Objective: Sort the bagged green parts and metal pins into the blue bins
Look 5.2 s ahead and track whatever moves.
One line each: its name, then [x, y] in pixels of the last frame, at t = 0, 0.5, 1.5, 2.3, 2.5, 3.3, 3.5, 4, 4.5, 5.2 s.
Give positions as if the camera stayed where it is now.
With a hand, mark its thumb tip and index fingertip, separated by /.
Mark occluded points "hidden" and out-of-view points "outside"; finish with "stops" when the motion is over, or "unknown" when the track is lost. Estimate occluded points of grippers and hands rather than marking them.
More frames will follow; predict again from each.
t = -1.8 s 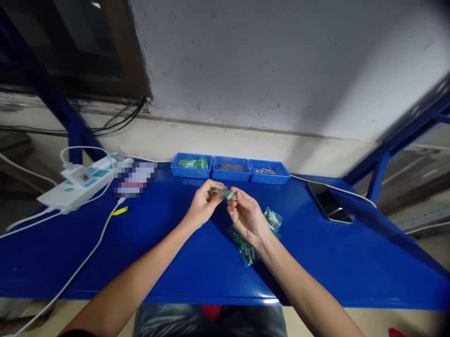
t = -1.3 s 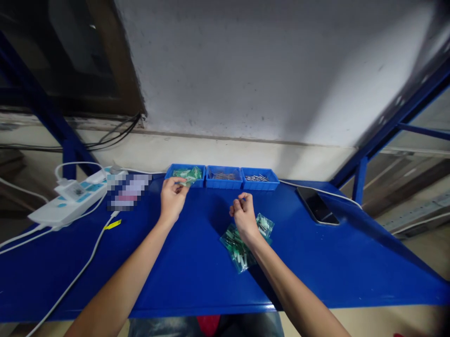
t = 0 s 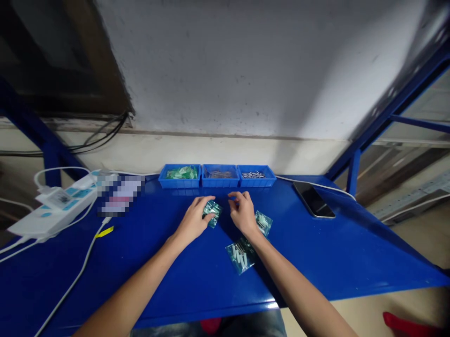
small green bag of parts: [212, 213] [214, 211] [221, 199] [224, 200] [220, 197] [221, 197] [212, 199] [214, 201] [218, 198] [220, 200]
left hand: [212, 213]/[217, 199] [217, 208]/[220, 206] [213, 208]/[219, 210] [216, 210]/[224, 207] [206, 196]/[215, 204] [220, 212]/[222, 209] [204, 193]/[212, 203] [211, 203]/[213, 202] [211, 199]/[217, 205] [217, 208]/[221, 208]
right hand: [232, 202]/[226, 197] [219, 202]/[220, 201] [224, 200]/[226, 197] [227, 195]/[226, 208] [224, 200]/[219, 199] [225, 198]/[220, 200] [220, 205]/[214, 199] [224, 204]/[219, 206] [224, 201]/[220, 201] [224, 199]/[220, 206]

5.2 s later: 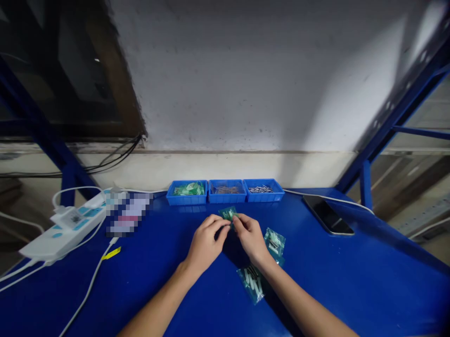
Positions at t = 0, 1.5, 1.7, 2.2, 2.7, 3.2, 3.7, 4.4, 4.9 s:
small green bag of parts: [229, 216] [232, 218] [221, 215] [228, 214] [208, 210] hidden hidden hidden hidden
small green bag of parts: [275, 242] [275, 242] [275, 242] [275, 242] [275, 242] [273, 240] [268, 240] [217, 221] [227, 215]
left hand: [226, 225]/[230, 224] [228, 229]/[233, 220] [214, 213]/[221, 221] [226, 227]/[230, 220] [202, 207]/[203, 205] [206, 213]/[204, 201] [227, 234]/[231, 232] [215, 220]/[218, 218] [216, 223]/[221, 224]
right hand: [232, 215]/[228, 223] [234, 213]/[228, 222] [228, 222]/[221, 217] [231, 214]/[223, 219] [227, 228]/[220, 218] [272, 229]/[271, 218] [266, 238]/[264, 235] [224, 227]/[224, 232] [233, 217]/[229, 218]

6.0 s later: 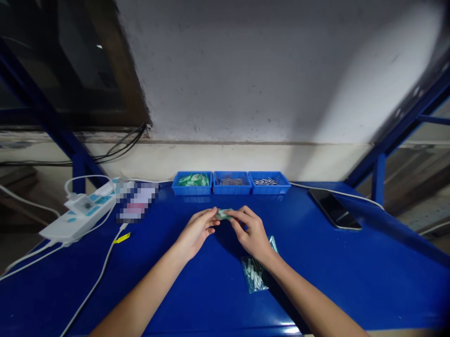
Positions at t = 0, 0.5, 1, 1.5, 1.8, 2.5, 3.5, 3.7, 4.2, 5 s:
small green bag of parts: [224, 214] [230, 212] [222, 210] [225, 213] [223, 211] [222, 216] [225, 218] [223, 213] [233, 216] hidden
left hand: [218, 208]/[222, 211] [230, 224]/[234, 224] [220, 213]/[221, 213] [224, 216]/[227, 220] [219, 211]/[221, 209] [215, 207]/[222, 213] [219, 211]/[221, 208] [218, 212]/[219, 202] [223, 219]/[228, 218] [208, 193]/[200, 182]
right hand: [233, 219]/[225, 213] [237, 207]/[232, 214] [233, 219]/[225, 212] [235, 215]/[226, 210] [232, 219]/[225, 211] [235, 222]/[224, 217] [235, 217]/[231, 217] [236, 211]/[234, 210] [238, 211]/[237, 206] [240, 221]/[236, 211]

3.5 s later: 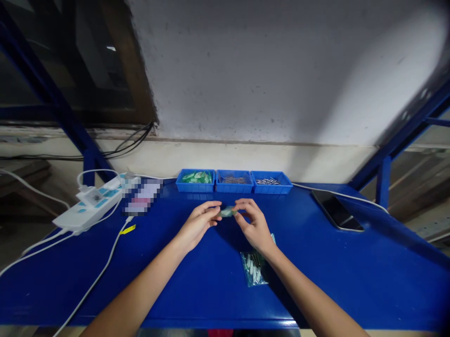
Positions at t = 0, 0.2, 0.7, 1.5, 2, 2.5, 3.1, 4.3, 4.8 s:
small green bag of parts: [254, 269] [254, 269] [254, 269] [254, 269] [238, 235] [237, 208] [228, 207] [187, 167] hidden
small green bag of parts: [266, 247] [266, 247] [266, 247] [266, 247] [266, 247] [266, 247] [266, 247] [266, 247] [262, 229]
left hand: [221, 207]/[223, 204] [220, 208]/[221, 199] [225, 214]/[229, 214] [210, 189]/[203, 179] [240, 228]/[244, 219] [232, 218]/[242, 222] [225, 209]/[224, 207] [186, 170]/[186, 170] [223, 201]/[221, 194]
right hand: [236, 212]/[232, 213] [237, 208]/[236, 207] [239, 207]/[238, 203] [241, 218]/[237, 208] [246, 206]/[243, 205] [240, 206]/[242, 199] [236, 218]/[229, 214] [239, 228]/[236, 215] [248, 224]/[244, 220]

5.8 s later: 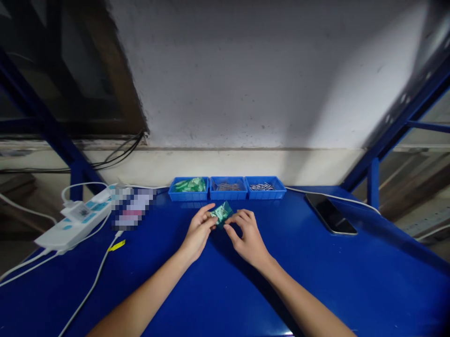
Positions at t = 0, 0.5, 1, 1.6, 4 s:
small green bag of parts: [222, 214] [239, 213] [223, 215] [215, 207] hidden
left hand: [218, 217]/[215, 205] [222, 217]/[231, 221] [222, 220]/[223, 212] [209, 203]/[211, 204] [264, 214]/[268, 203]
right hand: [227, 225]/[225, 227] [237, 218]/[239, 210] [231, 222]/[226, 223] [227, 231]/[217, 219] unknown

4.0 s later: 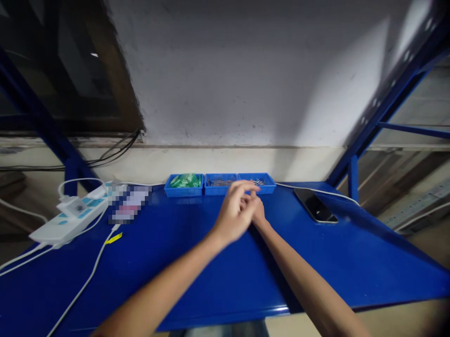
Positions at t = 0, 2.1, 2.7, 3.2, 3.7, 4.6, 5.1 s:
blue plastic bin: [220, 184] [224, 198] [222, 194] [223, 192] [224, 194] [203, 204] [194, 211]
blue plastic bin: [258, 183] hidden [256, 193] [252, 194] [250, 195] stops
clear bags of brownish parts: [220, 183] [226, 199] [232, 197] [232, 201] [235, 211] [222, 219] [222, 219]
bunch of metal pins: [257, 182] hidden [251, 195] [248, 195] [248, 196] [242, 214] [242, 214]
left hand: [253, 201]/[256, 192] [217, 205]/[223, 200] [233, 207]/[226, 194] [227, 202]/[227, 192] [227, 212]/[212, 190] [196, 225]/[190, 202] [187, 231]/[178, 209]

